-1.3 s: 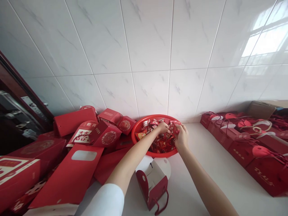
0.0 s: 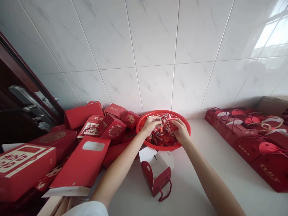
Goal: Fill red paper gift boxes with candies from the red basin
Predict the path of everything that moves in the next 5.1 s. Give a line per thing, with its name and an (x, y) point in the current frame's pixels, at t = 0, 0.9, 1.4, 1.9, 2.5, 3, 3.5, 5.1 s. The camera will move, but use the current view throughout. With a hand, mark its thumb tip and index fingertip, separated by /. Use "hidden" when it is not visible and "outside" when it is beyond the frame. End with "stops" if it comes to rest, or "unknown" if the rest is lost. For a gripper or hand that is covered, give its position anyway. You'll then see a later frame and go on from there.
handful of red wrapped candies: (173, 124) (180, 125) (180, 125) (179, 125) (179, 125) (176, 126) (158, 130) (160, 146)
orange wrapped candy: hidden hidden hidden hidden (160, 123) (156, 173) (156, 173) hidden
left hand: (163, 122)/(164, 119) (154, 129)/(158, 126) (161, 136)/(163, 132) (165, 137)/(167, 136) (164, 127)/(162, 122) (155, 145)/(157, 138) (148, 134)/(148, 121) (152, 156)/(151, 156)
right hand: (171, 120)/(172, 120) (178, 119)/(178, 118) (178, 119)/(177, 118) (178, 119)/(177, 118) (177, 119)/(176, 118) (173, 121)/(173, 121) (156, 133)/(157, 128) (160, 143)/(166, 144)

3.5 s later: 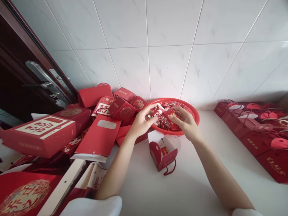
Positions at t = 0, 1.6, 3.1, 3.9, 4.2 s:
red gift box with cord handle: (163, 152) (163, 155) (166, 162) (173, 163) (172, 161)
handful of red wrapped candies: (170, 113) (171, 129) (168, 167) stops
left hand: (158, 117)/(158, 105) (161, 137)/(159, 137) (151, 153)/(157, 146) (158, 165)/(166, 151) (157, 161)/(165, 145)
right hand: (168, 116)/(168, 112) (170, 126)/(176, 127) (169, 174)/(161, 168) (190, 168)/(187, 164) (189, 170)/(184, 156)

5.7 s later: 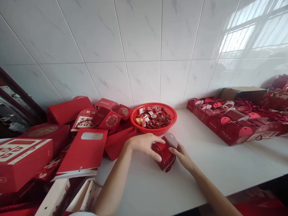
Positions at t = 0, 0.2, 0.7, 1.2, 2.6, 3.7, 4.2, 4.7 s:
red gift box with cord handle: (164, 153) (165, 154) (165, 155) (165, 156) (163, 144) (175, 148) (176, 147) (190, 145)
left hand: (161, 161)/(166, 143) (161, 152)/(165, 143) (164, 152)/(169, 140) (165, 153)/(163, 144) (164, 129)/(167, 121) (175, 153)/(173, 145) (180, 152)/(177, 137) outside
right hand: (169, 146)/(165, 141) (172, 145)/(168, 139) (172, 149)/(166, 146) (177, 139)/(173, 145) (161, 128)/(162, 125) (170, 137)/(169, 129) (180, 134)/(175, 133) (197, 129)/(195, 130)

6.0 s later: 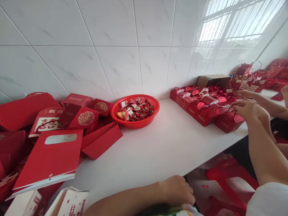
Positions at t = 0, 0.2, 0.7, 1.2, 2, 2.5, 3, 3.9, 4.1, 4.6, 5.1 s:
red gift box with cord handle: (221, 122) (228, 121) (221, 125) (221, 125) (221, 125) (221, 125) (221, 125) (221, 125) hidden hidden hidden
gift box with cartoon couple: (70, 204) (70, 204) (70, 204) (70, 204) (128, 178) (141, 140) (141, 141) (140, 145) stops
left hand: (188, 208)/(185, 203) (188, 209)/(186, 204) (194, 207)/(190, 207) (142, 183)/(145, 177) (113, 166)/(110, 157) (130, 128)/(131, 133) (134, 133)/(130, 130) (134, 130)/(135, 133) (137, 134)/(137, 133) (130, 133)/(137, 134) (127, 132)/(137, 134)

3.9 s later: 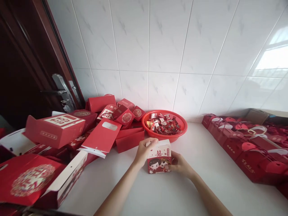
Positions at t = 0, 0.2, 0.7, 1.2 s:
left hand: (158, 140)/(157, 143) (159, 145)/(159, 145) (154, 141)/(159, 146) (152, 140)/(159, 145)

